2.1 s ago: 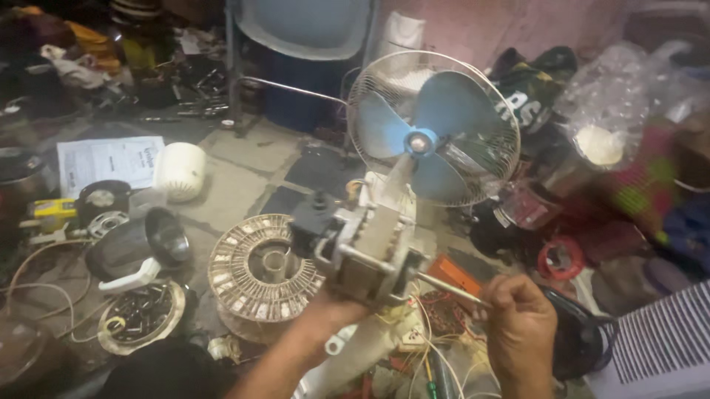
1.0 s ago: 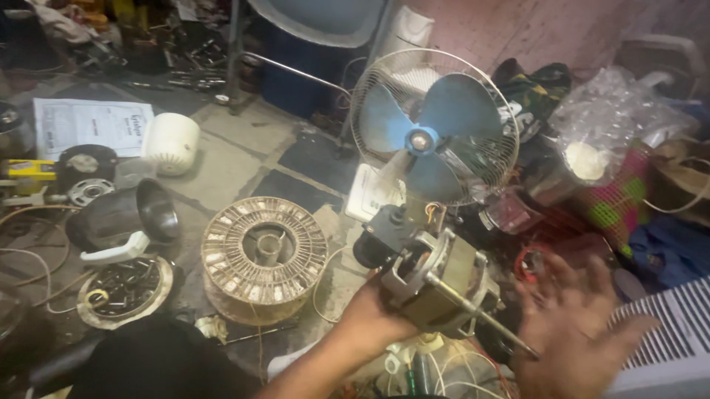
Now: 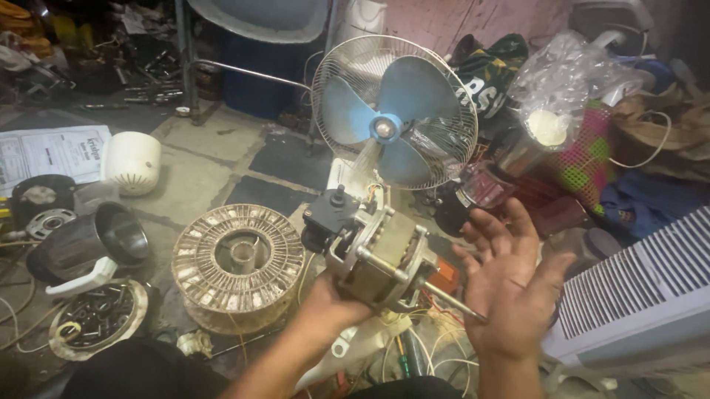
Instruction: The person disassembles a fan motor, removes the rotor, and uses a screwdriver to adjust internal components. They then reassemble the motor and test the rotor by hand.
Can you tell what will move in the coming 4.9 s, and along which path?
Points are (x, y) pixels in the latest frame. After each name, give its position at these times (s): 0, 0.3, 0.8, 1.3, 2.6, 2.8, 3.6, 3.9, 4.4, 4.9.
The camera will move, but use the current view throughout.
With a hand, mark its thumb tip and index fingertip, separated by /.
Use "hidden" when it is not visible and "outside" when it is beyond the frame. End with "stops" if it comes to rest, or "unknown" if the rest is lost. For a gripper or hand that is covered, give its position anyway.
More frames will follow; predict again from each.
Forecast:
metal fan motor with shaft: (375, 255) (373, 253) (372, 256) (373, 254) (361, 245) (357, 243) stops
left hand: (373, 310)/(367, 276) (374, 306)/(372, 276) (369, 310)/(374, 279) (370, 309)/(374, 280) (363, 302)/(368, 275) (363, 297)/(367, 274) (362, 293)/(361, 265) (364, 294)/(360, 272) (355, 289)/(352, 261) (362, 294)/(360, 274)
right hand: (577, 256)/(509, 203) (573, 254)/(505, 200) (581, 257)/(510, 204) (614, 273)/(540, 215) (571, 249)/(504, 194) (576, 247)/(513, 194) (561, 233)/(498, 184) (560, 232)/(499, 182) (580, 240)/(514, 190) (554, 233)/(494, 186)

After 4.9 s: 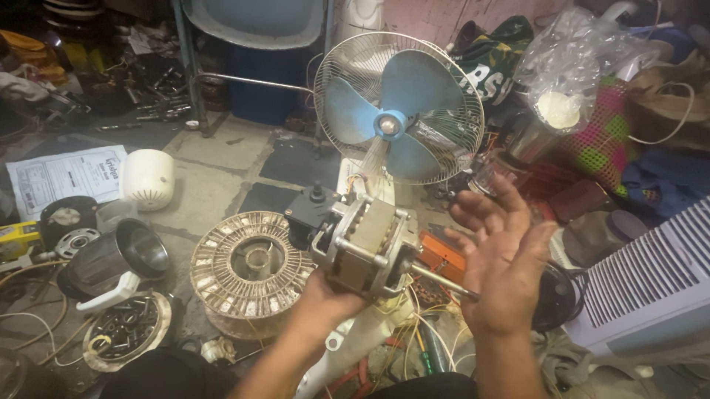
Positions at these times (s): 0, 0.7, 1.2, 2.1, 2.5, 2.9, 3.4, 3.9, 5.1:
metal fan motor with shaft: (359, 243) (355, 240) (353, 241) (350, 242) (346, 242) (339, 243) (335, 240) (355, 244) (356, 244)
left hand: (371, 296)/(368, 275) (365, 294)/(367, 270) (366, 294)/(367, 269) (363, 296)/(362, 267) (359, 297)/(356, 266) (350, 298)/(350, 259) (356, 296)/(345, 253) (362, 297)/(363, 262) (362, 299)/(363, 271)
right hand: (559, 225)/(496, 180) (587, 232)/(518, 184) (584, 233)/(516, 184) (573, 225)/(506, 173) (561, 214)/(496, 165) (477, 223)/(475, 207) (466, 310)/(483, 304) (462, 295)/(469, 277) (461, 289)/(468, 285)

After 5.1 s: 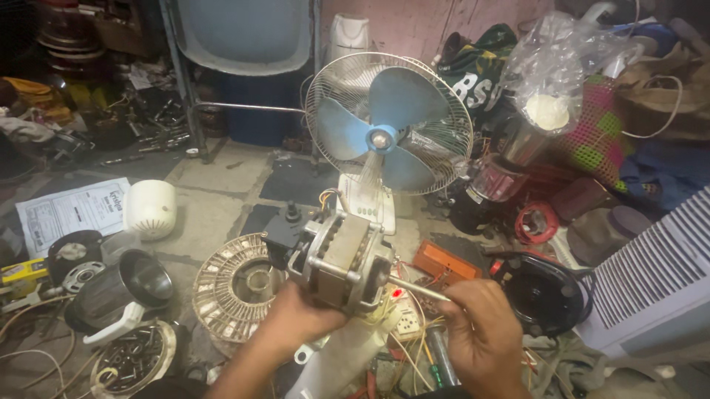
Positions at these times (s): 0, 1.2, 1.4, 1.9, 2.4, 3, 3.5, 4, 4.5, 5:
metal fan motor with shaft: (338, 260) (341, 256) (347, 257) (349, 263) (399, 267) (406, 264) (400, 267) (397, 265) (394, 265) (390, 265)
left hand: (348, 315)/(350, 287) (348, 310)/(353, 287) (354, 308)/(359, 279) (369, 314)/(358, 282) (384, 310)/(374, 282) (384, 308)/(369, 287) (381, 303)/(365, 283) (382, 305)/(370, 287) (383, 308)/(375, 291) (379, 304)/(355, 280)
right hand: (440, 300)/(448, 295) (447, 298)/(447, 287) (471, 274)/(452, 297) (470, 273)/(451, 286) (503, 270)/(489, 277) (507, 262)/(494, 291) (493, 280)/(485, 275) (490, 276)/(479, 273) (487, 270)/(475, 298) (487, 266)/(474, 292)

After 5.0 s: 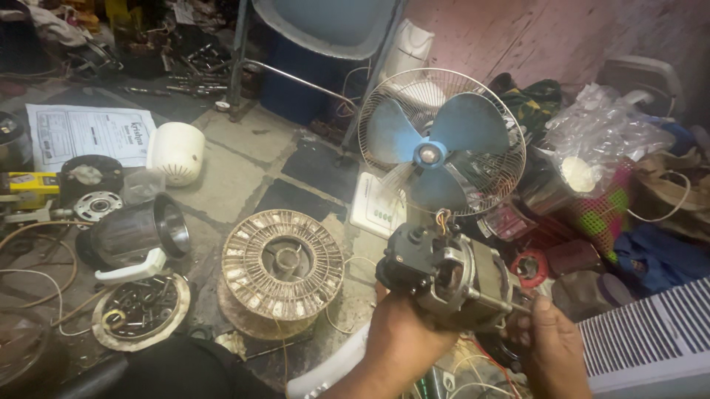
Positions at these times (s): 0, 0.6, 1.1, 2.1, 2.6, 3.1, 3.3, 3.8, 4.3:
metal fan motor with shaft: (457, 279) (450, 277) (437, 260) (421, 251) (363, 219) (326, 150) (284, 210) (316, 203) (372, 201)
cream plastic fan stand: (337, 364) (337, 364) (337, 364) (337, 364) (353, 331) (424, 198) (376, 230) (377, 259) (382, 283)
left hand: (460, 316)/(433, 286) (451, 320)/(417, 263) (401, 265)/(416, 243) (402, 270)/(409, 238) (338, 233)/(352, 229) (275, 196)/(308, 170) (241, 237)/(282, 232) (281, 229)/(315, 229) (321, 185)/(352, 169)
right hand: (545, 301)/(524, 322) (542, 300)/(515, 307) (527, 295)/(507, 304) (491, 328)/(492, 299) (368, 314)/(386, 290) (405, 214)/(432, 180) (368, 243)/(391, 202) (380, 262)/(373, 228) (384, 289)/(363, 243)

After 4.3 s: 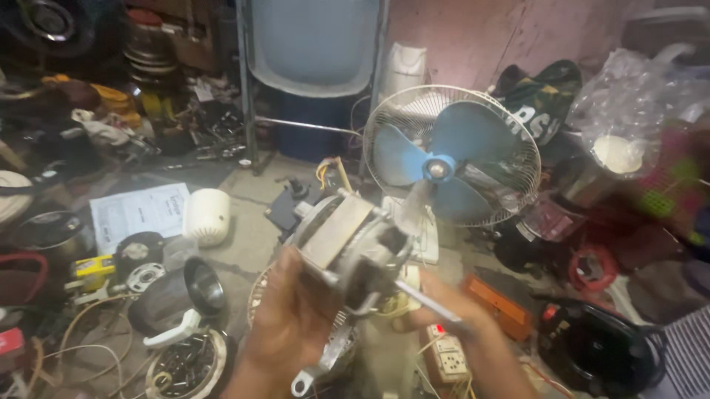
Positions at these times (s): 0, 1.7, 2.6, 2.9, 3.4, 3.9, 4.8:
metal fan motor with shaft: (346, 246) hidden (394, 259) (389, 259) (390, 256) (378, 253) (395, 258)
cream plastic fan stand: (397, 321) hidden (387, 373) stops
yellow-handled screwdriver: hidden hidden hidden hidden outside (439, 340) (459, 334)
right hand: (398, 328)/(377, 281) (435, 342)/(437, 330) outside/(468, 386) outside/(471, 386) outside/(455, 372) (432, 351)/(433, 336) (460, 347)/(448, 325)

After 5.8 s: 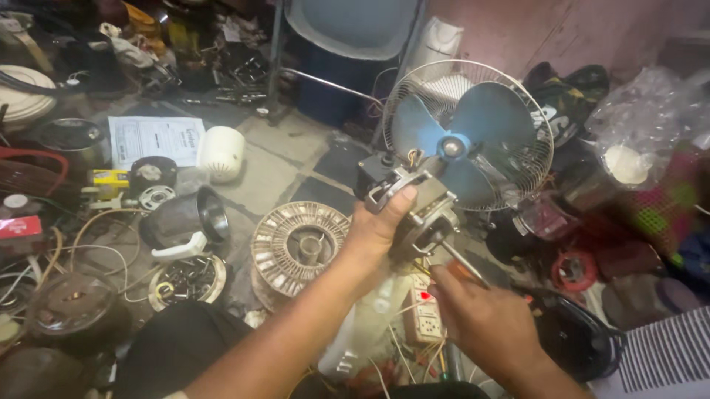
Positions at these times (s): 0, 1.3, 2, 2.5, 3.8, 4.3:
left hand: (411, 192)/(416, 183) (406, 189)/(402, 180) (406, 189)/(402, 182) (406, 187)/(407, 181) (409, 189)/(413, 190) (406, 196)/(394, 194)
right hand: (440, 296)/(439, 269) (442, 286)/(438, 277) (437, 289)/(442, 271) (439, 283)/(443, 269) (431, 293)/(440, 274) (427, 272)/(430, 263)

